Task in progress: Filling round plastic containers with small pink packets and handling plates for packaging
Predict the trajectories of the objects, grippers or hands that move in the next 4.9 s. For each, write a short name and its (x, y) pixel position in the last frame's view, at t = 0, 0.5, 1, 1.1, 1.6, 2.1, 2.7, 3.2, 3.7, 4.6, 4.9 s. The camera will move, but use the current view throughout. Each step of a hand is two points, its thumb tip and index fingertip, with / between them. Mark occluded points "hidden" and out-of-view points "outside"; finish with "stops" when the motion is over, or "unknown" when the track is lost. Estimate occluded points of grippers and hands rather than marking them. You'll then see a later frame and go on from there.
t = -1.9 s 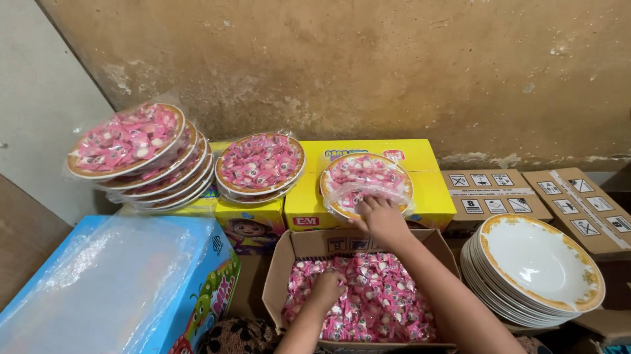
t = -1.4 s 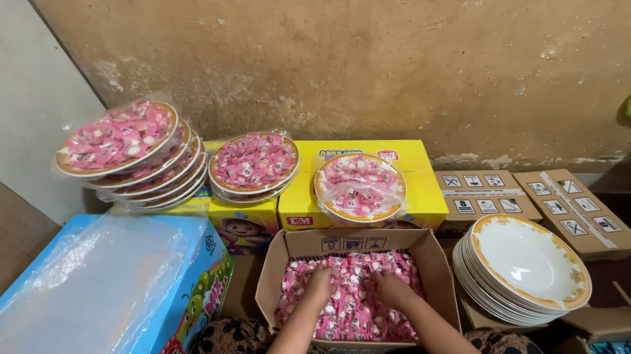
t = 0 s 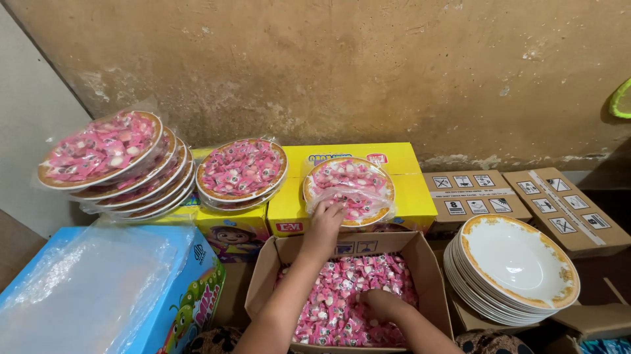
left hand: (341, 225)/(348, 210) (354, 260)/(364, 255) (315, 338)/(325, 311) (324, 332)/(329, 330) (328, 287)/(321, 279) (325, 299)/(332, 293) (323, 304)/(329, 291) (321, 303)/(330, 291) (325, 301)/(331, 291) (337, 297)/(340, 291) (360, 283)/(365, 275)
right hand: (368, 310)/(358, 303) (370, 311)/(367, 314) (369, 314)/(366, 313) (367, 310)/(359, 308) (364, 296)/(356, 294) (359, 255)/(356, 247) (346, 230)/(355, 212) (362, 251)/(361, 254) (363, 328)/(345, 313) (375, 319)/(359, 317) (367, 328)/(355, 327)

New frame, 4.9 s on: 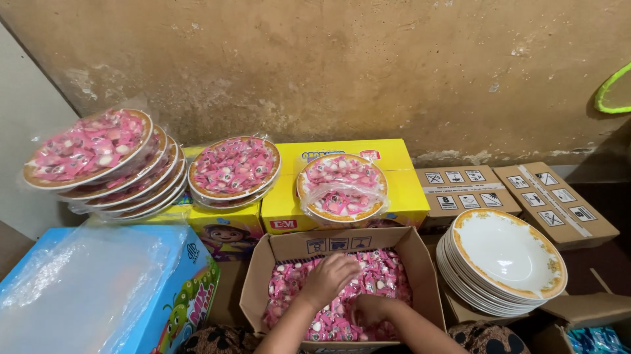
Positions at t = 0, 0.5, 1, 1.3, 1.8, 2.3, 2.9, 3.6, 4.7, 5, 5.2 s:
small pink packet: hidden hidden hidden hidden hidden hidden hidden hidden hidden (345, 276) (367, 241)
left hand: (356, 278)/(360, 270) (359, 216)/(358, 208) (378, 217)/(358, 196) (361, 226)/(356, 205) (326, 324)/(323, 292) (314, 297)/(323, 284) (315, 285)/(320, 283) (314, 293)/(318, 285) (316, 295)/(323, 284) (346, 281)/(352, 269) (364, 243)/(372, 233)
right hand: (363, 323)/(351, 323) (364, 319)/(355, 321) (360, 322)/(353, 323) (365, 317)/(353, 321) (365, 315)/(346, 299) (364, 304)/(341, 290) (343, 215)/(340, 206) (305, 222)/(315, 201) (374, 302)/(364, 309) (370, 299)/(355, 287) (368, 299)/(354, 291)

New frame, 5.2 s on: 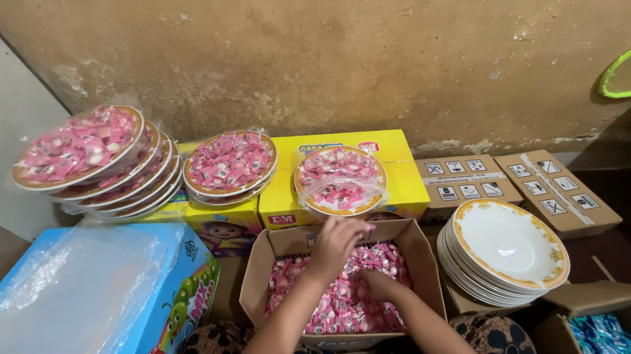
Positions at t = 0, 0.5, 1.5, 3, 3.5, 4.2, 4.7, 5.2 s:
left hand: (362, 237)/(370, 226) (367, 213)/(366, 202) (338, 312)/(336, 313) (325, 274)/(330, 290) (319, 324)/(323, 309) (357, 230)/(361, 222) (364, 215)/(355, 200) (360, 253)/(365, 241)
right hand: (368, 291)/(354, 283) (373, 292)/(353, 279) (372, 289)/(353, 273) (333, 237)/(333, 232) (375, 321)/(349, 303) (376, 308)/(359, 296) (371, 311)/(360, 301) (365, 307)/(359, 305)

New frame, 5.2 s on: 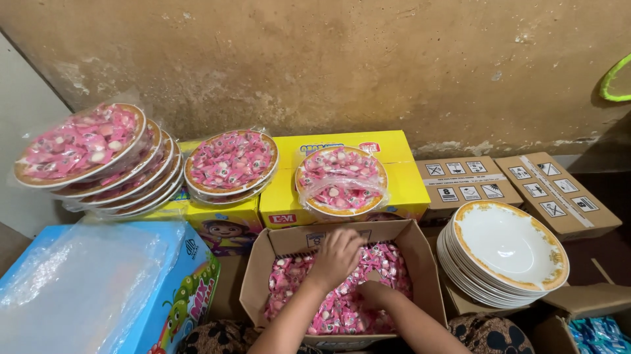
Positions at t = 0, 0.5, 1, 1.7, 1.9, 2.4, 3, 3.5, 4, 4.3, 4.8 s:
small pink packet: hidden hidden hidden hidden hidden hidden hidden (350, 246) (341, 198) hidden hidden
left hand: (359, 252)/(364, 241) (320, 321)/(327, 310) (318, 296)/(327, 287) (321, 299)/(321, 295) (324, 298)/(322, 295) (330, 306)/(328, 305) (324, 300)/(328, 295) (350, 257)/(351, 238) (350, 220)/(348, 193) (367, 229)/(348, 200) (315, 292)/(333, 275)
right hand: (364, 307)/(357, 305) (358, 301)/(346, 301) (359, 250)/(355, 253) (337, 215)/(345, 198) (337, 210)/(343, 186) (350, 283)/(343, 266) (368, 301)/(362, 305) (370, 298)/(366, 301) (370, 302)/(364, 303) (367, 302)/(361, 304) (368, 315)/(363, 303)

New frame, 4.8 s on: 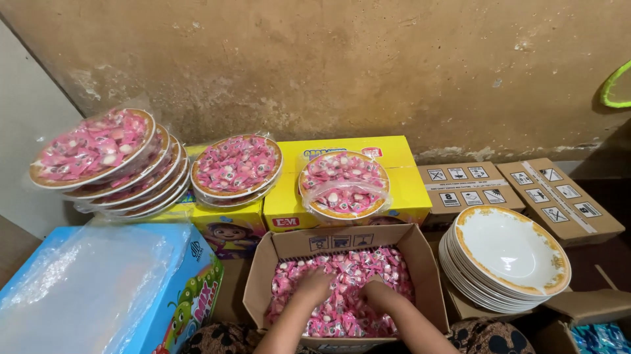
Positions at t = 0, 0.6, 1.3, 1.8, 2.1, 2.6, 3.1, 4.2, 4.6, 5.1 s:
left hand: (321, 293)/(338, 277) (326, 289)/(331, 280) (329, 291)/(330, 281) (326, 289)/(326, 278) (331, 282)/(323, 273) (322, 291)/(331, 281) (347, 264)/(352, 254) (377, 232)/(375, 210) (329, 319)/(332, 292) (325, 294)/(329, 298)
right hand: (372, 317)/(367, 305) (358, 284)/(345, 283) (370, 202)/(357, 191) (336, 218)/(345, 198) (340, 210)/(345, 191) (355, 298)/(354, 279) (352, 298)/(361, 305) (373, 314)/(356, 302) (355, 306)/(347, 309) (345, 289)/(344, 286)

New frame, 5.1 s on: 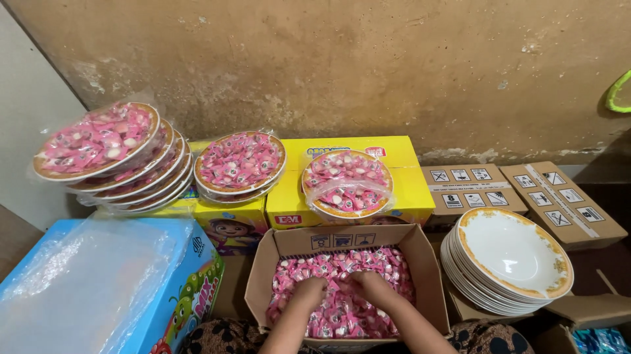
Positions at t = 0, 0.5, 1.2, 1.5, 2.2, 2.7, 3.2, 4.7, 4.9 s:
clear plastic bag: (348, 183) (348, 183) (348, 183) (348, 183) (348, 183) (348, 183) (350, 188) (350, 195) (351, 199)
left hand: (324, 293)/(329, 297) (327, 295)/(332, 302) (329, 297)/(333, 297) (336, 295)/(338, 294) (355, 210)/(352, 191) (308, 210)/(303, 197) (306, 205)/(304, 200) (309, 233)/(308, 222) (310, 233)/(305, 229)
right hand: (344, 289)/(344, 285) (341, 216)/(338, 210) (337, 233)/(338, 219) (356, 274)/(356, 273) (358, 276)/(354, 274) (352, 230)/(350, 212) (408, 202)/(401, 195) (400, 228)/(399, 219) (391, 235)/(394, 229)

